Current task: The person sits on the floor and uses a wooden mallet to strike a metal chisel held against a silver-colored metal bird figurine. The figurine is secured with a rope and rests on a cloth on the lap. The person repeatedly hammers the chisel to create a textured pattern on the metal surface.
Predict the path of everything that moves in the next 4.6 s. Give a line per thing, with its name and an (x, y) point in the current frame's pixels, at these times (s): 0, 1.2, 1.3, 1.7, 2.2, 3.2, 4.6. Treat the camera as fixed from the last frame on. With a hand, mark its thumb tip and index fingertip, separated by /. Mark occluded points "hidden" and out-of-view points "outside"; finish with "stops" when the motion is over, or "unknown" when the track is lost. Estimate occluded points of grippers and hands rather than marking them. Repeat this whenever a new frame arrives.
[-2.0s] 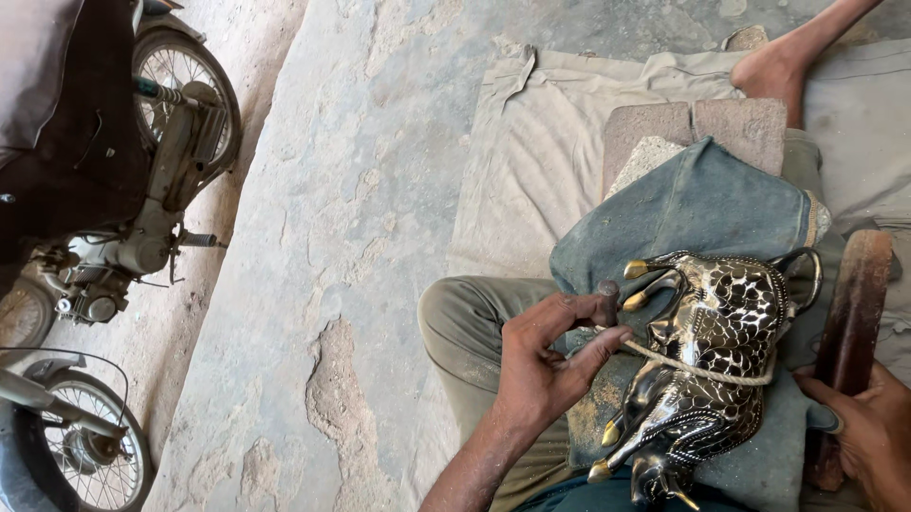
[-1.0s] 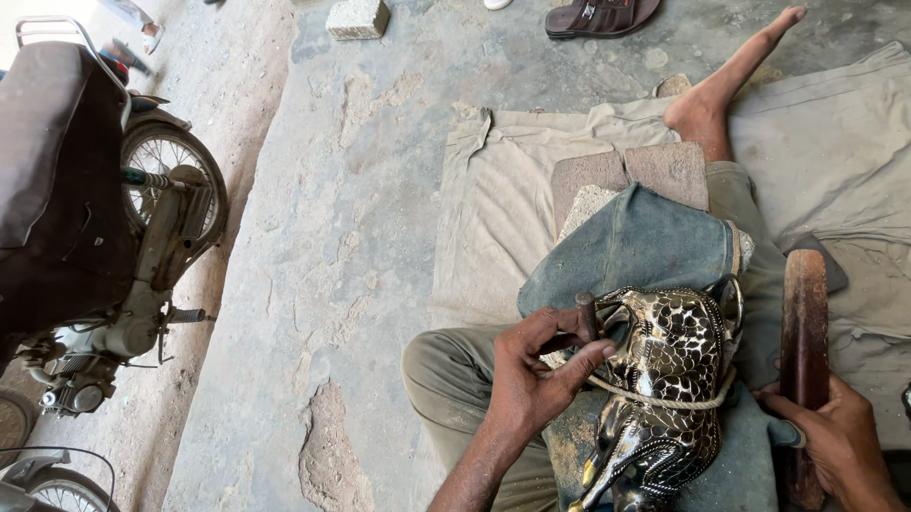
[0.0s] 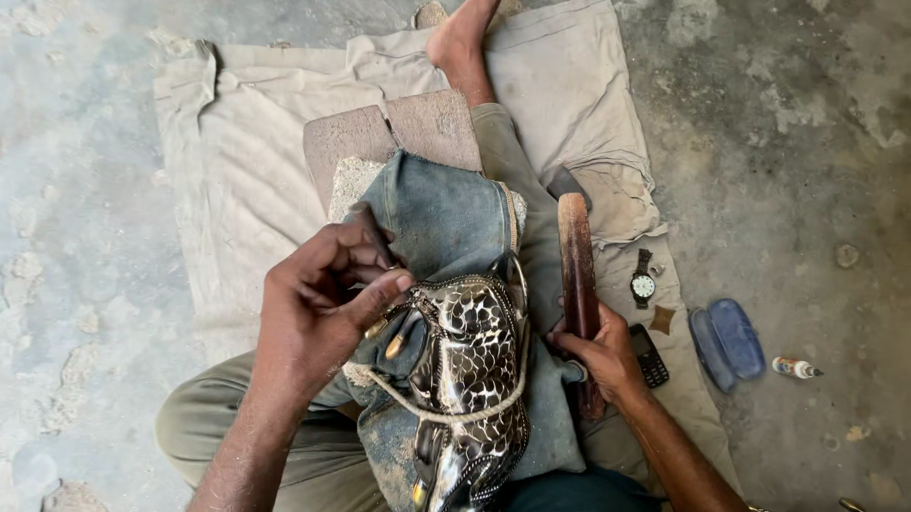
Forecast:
wooden mallet stick: (581, 304) (618, 237) (629, 226) (635, 209) (591, 204) (690, 275) (631, 366)
metal chisel: (377, 239) (463, 229) (462, 229) (463, 233) (463, 232) (493, 294) (477, 299)
left hand: (400, 278)/(387, 244) (461, 272)/(464, 219) (462, 271)/(465, 218) (463, 268)/(467, 212) (459, 270)/(473, 209) (490, 337)/(500, 282) (485, 339)/(487, 291)
right hand: (544, 327)/(548, 286) (607, 302)/(608, 266) (616, 298)/(613, 257) (605, 290)/(608, 246) (648, 246)/(622, 187) (645, 332)/(653, 291) (608, 403)/(605, 362)

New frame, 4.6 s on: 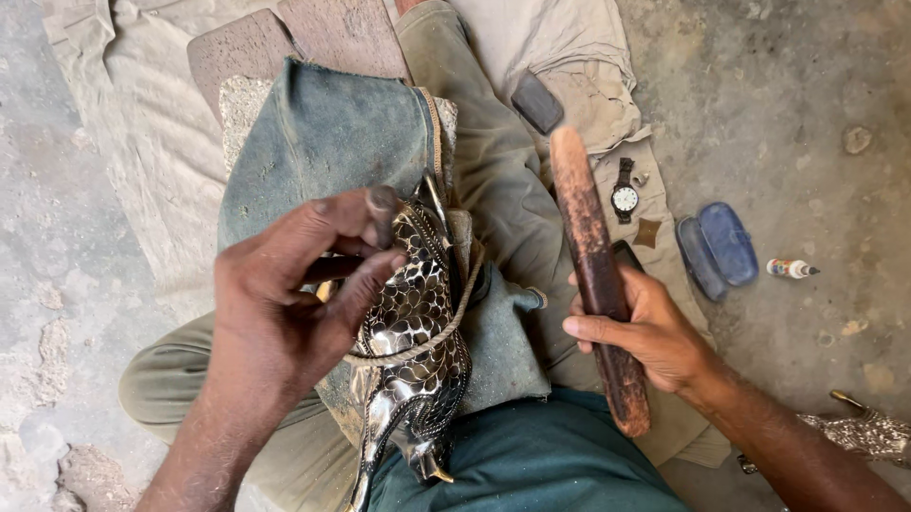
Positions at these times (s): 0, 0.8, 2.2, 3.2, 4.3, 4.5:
wooden mallet stick: (598, 282) (631, 260) (634, 216) (725, 187) (578, 236) (672, 165)
metal chisel: (382, 219) (431, 239) (470, 243) (396, 224) (408, 236) (414, 240)
left hand: (398, 264)/(392, 208) (432, 282)/(440, 227) (455, 281)/(476, 219) (399, 272)/(399, 218) (411, 274)/(407, 213) (405, 280)/(405, 222)
right hand: (572, 322)/(572, 280) (601, 346)/(605, 286) (618, 301)/(622, 266) (627, 316)/(637, 244) (630, 320)/(648, 261) (637, 300)/(667, 233)

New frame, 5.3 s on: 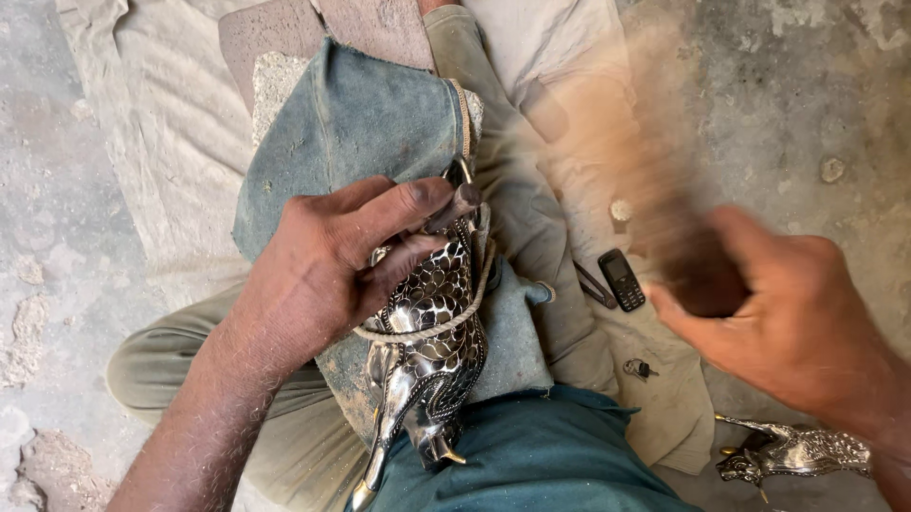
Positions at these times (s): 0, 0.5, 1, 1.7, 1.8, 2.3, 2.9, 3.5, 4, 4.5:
wooden mallet stick: (652, 199) (789, 162) (788, 170) (609, 248) (644, 223) (732, 158) (740, 180) (608, 225) (602, 246) (599, 252)
metal chisel: (454, 208) (454, 206) (455, 223) (452, 226) (451, 210) (456, 204) (458, 220) (450, 211) (446, 232) (451, 241)
left hand: (439, 252)/(448, 192) (439, 249)/(452, 190) (440, 259)/(451, 210) (442, 259)/(449, 208) (441, 252)/(450, 197) (440, 249)/(453, 189) (437, 257)/(447, 206) (440, 249)/(450, 192) (439, 256)/(449, 211) (430, 263)/(436, 221)
right hand: (657, 304)/(678, 260) (663, 288)/(690, 254) (641, 284)/(668, 284) (657, 314)/(677, 278) (641, 312)/(680, 266) (669, 284)/(692, 246) (662, 292)/(688, 270) (653, 299)/(672, 252) (668, 312)/(677, 269) (646, 314)/(664, 275)

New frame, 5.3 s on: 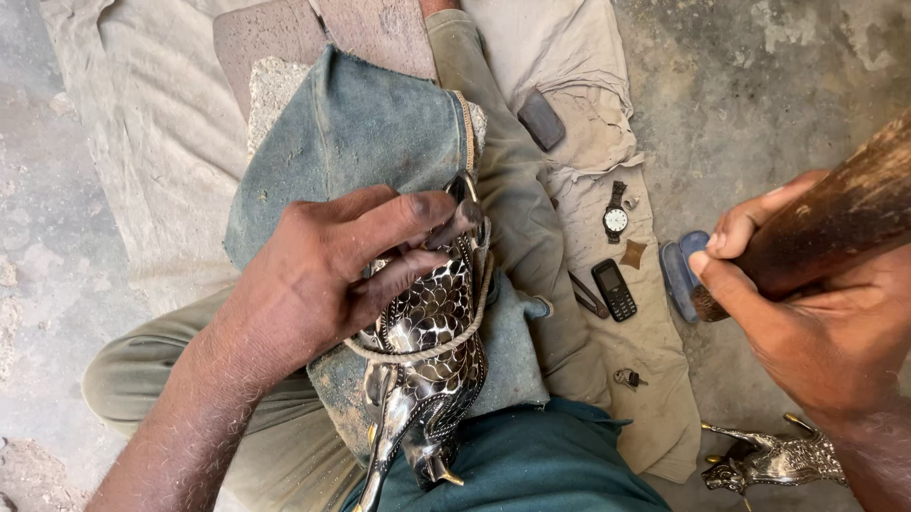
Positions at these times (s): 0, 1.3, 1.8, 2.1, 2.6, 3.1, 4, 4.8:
wooden mallet stick: (833, 220) (736, 141) (623, 237) (653, 213) (785, 200) (631, 222) (793, 172) outside
metal chisel: (455, 223) (415, 226) (441, 235) (443, 249) (440, 248) (442, 250) (439, 249) (435, 248)
left hand: (443, 269)/(454, 212) (415, 275)/(415, 213) (427, 282)/(449, 225) (427, 284)/(454, 229) (420, 288)/(441, 226) (417, 288)/(439, 234) (416, 286)/(434, 229) (416, 279)/(427, 226)
right hand: (709, 258)/(734, 226) (676, 269)/(690, 226) (671, 281)/(690, 238) (678, 272)/(705, 220) (686, 272)/(719, 253) (687, 270)/(708, 231) (714, 262)/(735, 237) (718, 248)/(745, 219)

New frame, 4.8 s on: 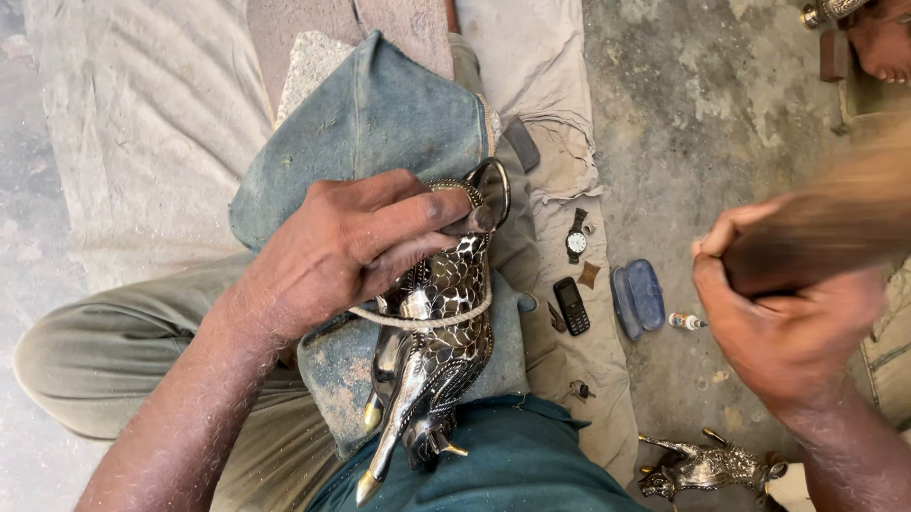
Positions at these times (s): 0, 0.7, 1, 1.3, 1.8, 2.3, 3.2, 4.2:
wooden mallet stick: (840, 220) (821, 173) (855, 234) (834, 215) (692, 283) (707, 214) (618, 185) (639, 228)
metal chisel: (471, 222) (472, 215) (467, 206) (368, 222) (142, 301) (422, 189) (444, 216) (491, 213)
left hand: (449, 249)/(467, 202) (455, 243)/(471, 196) (448, 239)/(462, 193) (387, 239)/(377, 206) (142, 328)/(115, 302) (429, 232)/(423, 184) (449, 238)/(452, 205) (485, 255)/(492, 209)
right hand: (697, 244)/(719, 221) (706, 252)/(724, 228) (724, 257)/(775, 223) (683, 274)/(716, 243) (534, 316)/(573, 293) (601, 295)/(627, 236) (651, 245)/(678, 187) (573, 323)/(597, 279)

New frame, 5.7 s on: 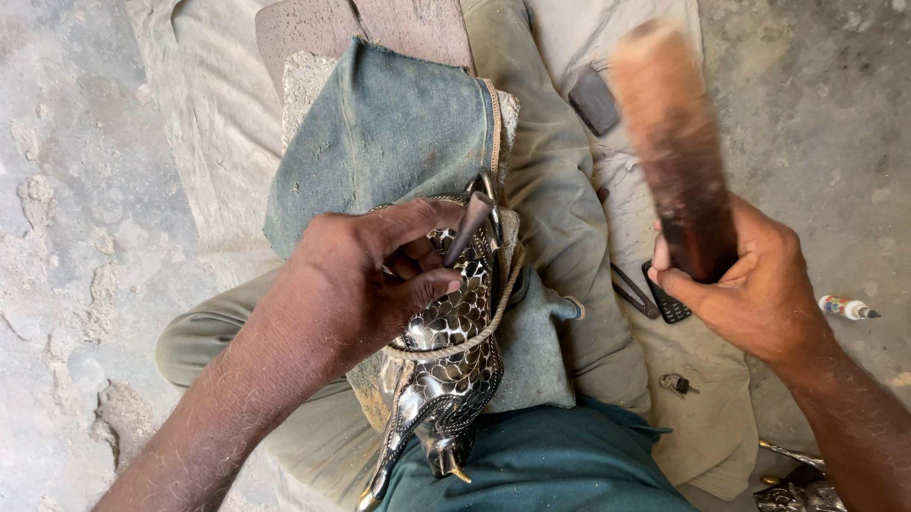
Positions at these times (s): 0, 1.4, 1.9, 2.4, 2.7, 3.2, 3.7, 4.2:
wooden mallet stick: (680, 164) (661, 184) (722, 148) (654, 207) (788, 121) (818, 118) (751, 135) (649, 209)
metal chisel: (467, 230) (467, 252) (469, 253) (461, 250) (463, 249) (467, 249) (471, 235) (473, 230)
left hand: (455, 287)/(467, 214) (450, 304)/(478, 234) (450, 304)/(485, 235) (452, 299)/(478, 230) (447, 302)/(475, 232) (447, 297)/(478, 220) (452, 288)/(472, 216) (453, 285)/(486, 204)
right hand: (662, 268)/(664, 230) (660, 283)/(653, 225) (681, 273)/(674, 233) (697, 279)/(690, 238) (695, 276)/(695, 236) (696, 261)/(700, 216) (686, 260)/(695, 218) (661, 285)/(664, 251)

